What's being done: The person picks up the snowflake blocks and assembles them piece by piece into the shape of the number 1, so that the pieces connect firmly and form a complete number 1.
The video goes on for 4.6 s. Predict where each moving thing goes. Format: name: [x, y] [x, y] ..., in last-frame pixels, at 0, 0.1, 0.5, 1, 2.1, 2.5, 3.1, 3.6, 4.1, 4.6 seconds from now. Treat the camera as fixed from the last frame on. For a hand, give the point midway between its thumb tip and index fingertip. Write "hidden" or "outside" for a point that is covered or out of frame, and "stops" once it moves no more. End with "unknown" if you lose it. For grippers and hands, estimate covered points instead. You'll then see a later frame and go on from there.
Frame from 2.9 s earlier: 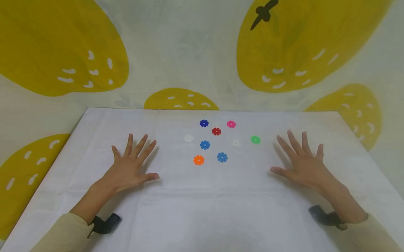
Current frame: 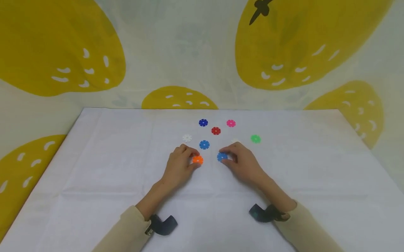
orange snowflake block: [198, 160] [198, 161] [198, 160] [201, 159] [205, 164] [205, 165] [205, 163] [204, 162] [201, 165] [195, 165]
light blue snowflake block: [222, 157] [222, 157] [221, 158] [219, 155] [213, 163] [213, 165] [213, 164] [212, 163] [210, 164] [206, 165]
left hand: [203, 161] [203, 161] [202, 160] [204, 157] [209, 167] [210, 168] [209, 165] [208, 163] [211, 168] [208, 167]
right hand: [225, 157] [225, 157] [224, 158] [222, 155] [217, 163] [216, 165] [216, 163] [217, 161] [216, 162] [221, 157]

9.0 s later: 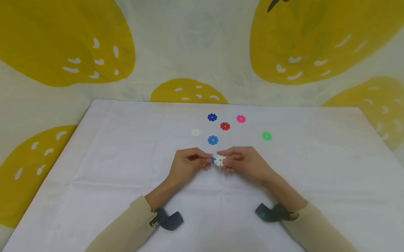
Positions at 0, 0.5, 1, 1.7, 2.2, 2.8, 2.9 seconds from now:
orange snowflake block: [204, 165] [204, 167] [204, 169] [204, 166] [202, 156] [199, 160] [199, 160]

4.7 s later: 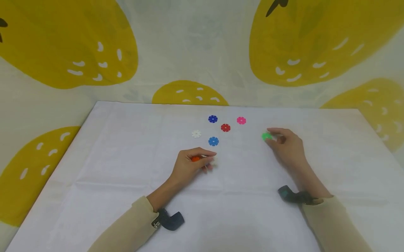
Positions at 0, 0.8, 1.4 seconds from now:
green snowflake block: [267, 137] [269, 137] [257, 133]
right hand: [273, 134] [271, 135] [260, 133]

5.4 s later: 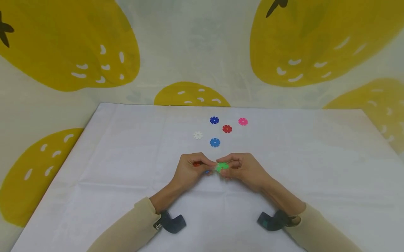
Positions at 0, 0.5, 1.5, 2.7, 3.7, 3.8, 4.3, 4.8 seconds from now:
orange snowflake block: [196, 165] [197, 162] [196, 163] [184, 159] hidden hidden hidden hidden
light blue snowflake block: [207, 172] [207, 170] [202, 160] [187, 157] stops
white snowflake block: [215, 168] [214, 166] [210, 160] [200, 159] stops
green snowflake block: [222, 167] [222, 165] [217, 160] [207, 154] stops
left hand: [218, 167] [219, 163] [219, 163] [207, 154] stops
right hand: [223, 168] [224, 166] [223, 156] [224, 137] [218, 144] [218, 145] [223, 143] [224, 141]

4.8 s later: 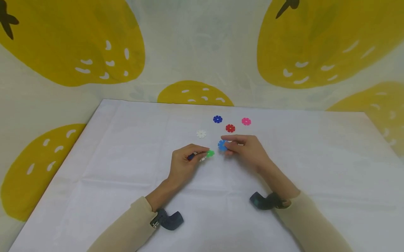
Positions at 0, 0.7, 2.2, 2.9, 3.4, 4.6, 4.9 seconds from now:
light blue snowflake block: [223, 146] [217, 149] [217, 154] [216, 156] stops
right hand: [228, 141] [225, 145] [221, 153] [220, 155] stops

